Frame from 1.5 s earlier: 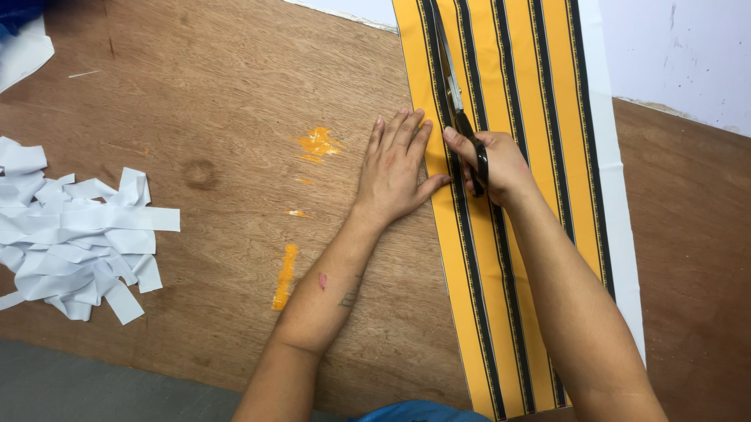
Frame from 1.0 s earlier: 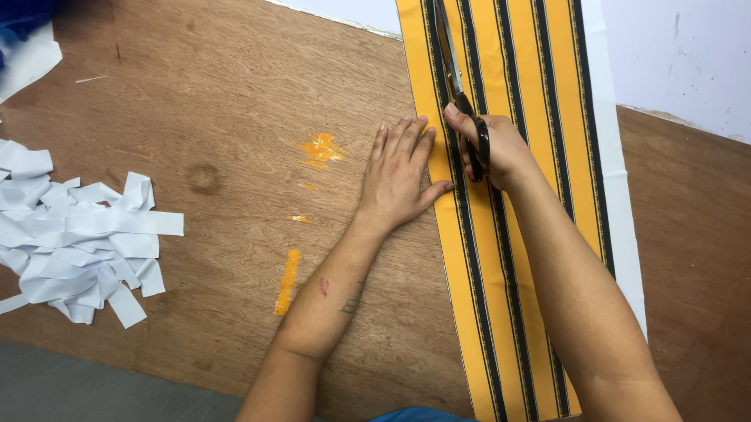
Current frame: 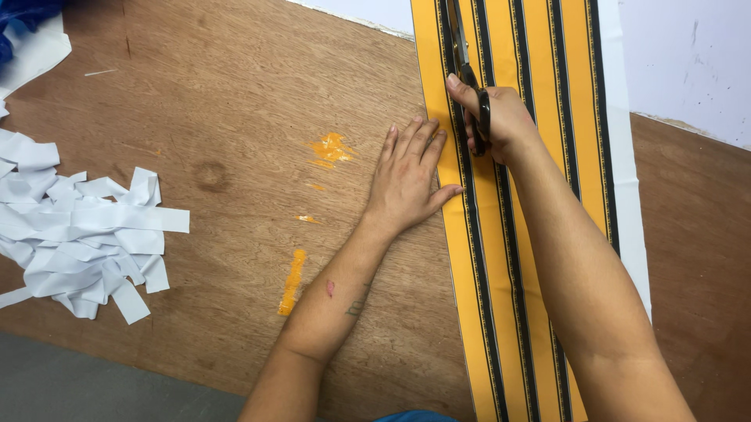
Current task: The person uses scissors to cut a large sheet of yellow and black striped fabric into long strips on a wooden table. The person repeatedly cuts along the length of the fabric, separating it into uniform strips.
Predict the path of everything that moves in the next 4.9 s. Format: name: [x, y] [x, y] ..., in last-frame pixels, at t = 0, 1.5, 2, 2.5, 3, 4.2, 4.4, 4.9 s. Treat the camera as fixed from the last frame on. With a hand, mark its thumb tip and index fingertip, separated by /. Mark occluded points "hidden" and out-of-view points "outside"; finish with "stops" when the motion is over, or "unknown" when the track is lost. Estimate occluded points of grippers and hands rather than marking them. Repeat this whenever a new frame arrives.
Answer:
large black-handled scissors: [466, 68] [679, 418] outside outside [699, 406] [512, 384] [513, 387] [516, 390]
yellow and black striped fabric sheet: [552, 196] [552, 196] [552, 196] [525, 179] [526, 167] [528, 211] stops
yellow fabric strip with black stripe: [460, 205] [428, 337] [693, 329] hidden hidden hidden hidden hidden
left hand: [463, 190]/[440, 129] [414, 333]/[421, 308] [629, 332]/[628, 268] [524, 361]/[532, 330] [491, 363]/[491, 319] [494, 347]/[493, 309] stops
right hand: [449, 77]/[469, 116] outside outside outside [646, 413]/[644, 420] outside stops

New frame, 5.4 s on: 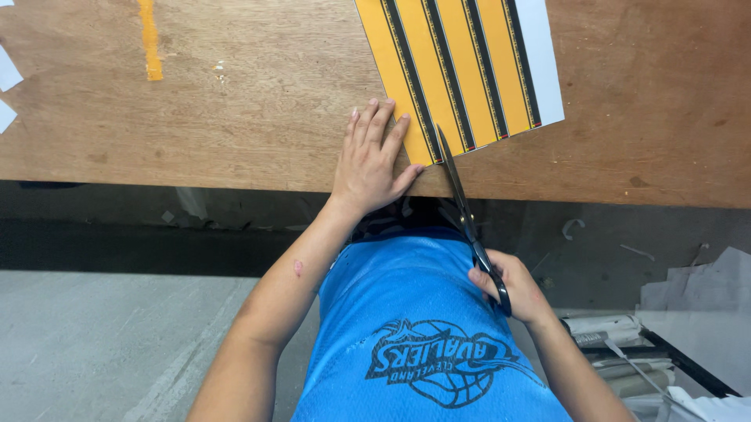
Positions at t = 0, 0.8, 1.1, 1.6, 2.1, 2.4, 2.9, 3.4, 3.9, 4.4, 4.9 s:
large black-handled scissors: [467, 218] [459, 192] [455, 179] [447, 160] [439, 121] [436, 115] [432, 109] [426, 82] [420, 92] [413, 64] [416, 61]
left hand: [418, 166]/[404, 115] [417, 164]/[399, 112] [418, 163]/[399, 109] [417, 162]/[398, 108] [418, 160]/[399, 106] [418, 158]/[399, 105] [414, 163]/[398, 109] [414, 161]/[398, 108] [390, 77]/[370, 20] [383, 53]/outside [383, 50]/outside
right hand: [466, 272]/[477, 279] [454, 241]/[472, 256] [454, 228]/[468, 244] [441, 206]/[456, 222] [439, 169]/[453, 191] [433, 162]/[444, 181] [430, 146]/[443, 167] [424, 126]/[439, 151] [421, 133]/[432, 155] [413, 111]/[426, 136] [411, 107]/[426, 129]

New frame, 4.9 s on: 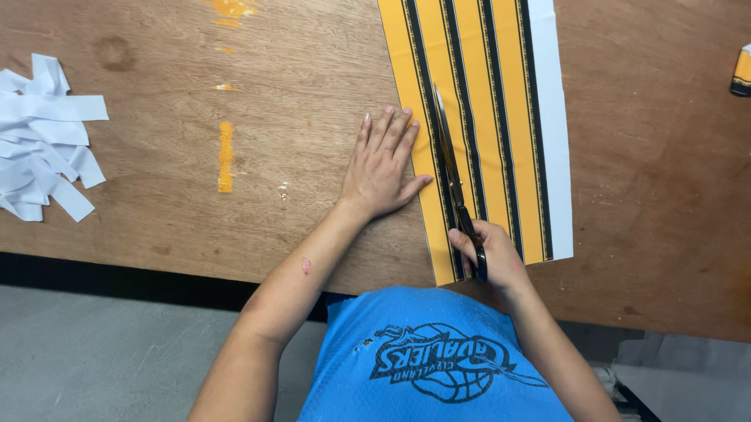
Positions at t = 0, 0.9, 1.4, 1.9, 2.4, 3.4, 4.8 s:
large black-handled scissors: [455, 186] [449, 149] [445, 106] [443, 101] [438, 68] [434, 30] outside
right hand: [448, 228]/[457, 245] [438, 198]/[453, 216] [442, 152]/[453, 178] [437, 146]/[447, 171] [429, 101]/[443, 131] [417, 64]/[438, 94] outside/[437, 35]

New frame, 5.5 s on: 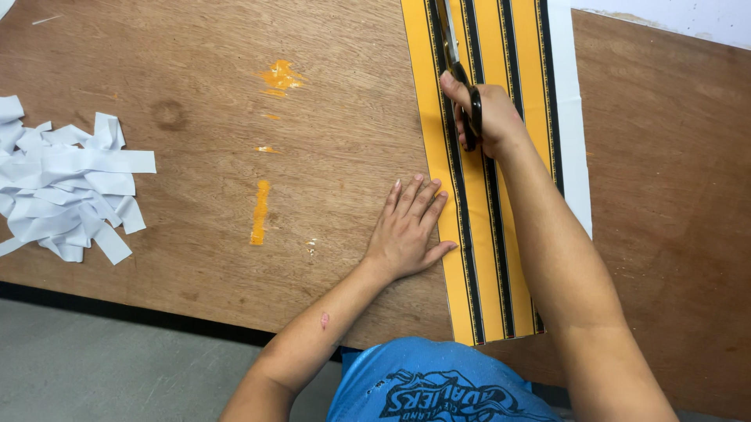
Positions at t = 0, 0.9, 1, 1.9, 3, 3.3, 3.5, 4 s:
large black-handled scissors: [455, 63] [447, 21] [446, 11] outside [525, 126] [628, 324] [656, 353] [638, 321]
yellow fabric strip with black stripe: [445, 171] [445, 171] [445, 171] [445, 171] [431, 150] [394, 102] [392, 96] [368, 128]
left hand: [455, 245]/[441, 192] [456, 246]/[442, 192] [455, 245]/[441, 192] [455, 242]/[442, 190] [442, 232]/[438, 211] [425, 220]/[426, 209] [416, 219]/[417, 211] [405, 194]/[400, 164]
right hand: [444, 76]/[460, 115] [429, 27]/[450, 71] [427, 18]/[448, 64] outside/[450, 25] [505, 182]/[508, 194] [579, 332]/[572, 344] [595, 345]/[581, 349] [590, 322]/[581, 327]

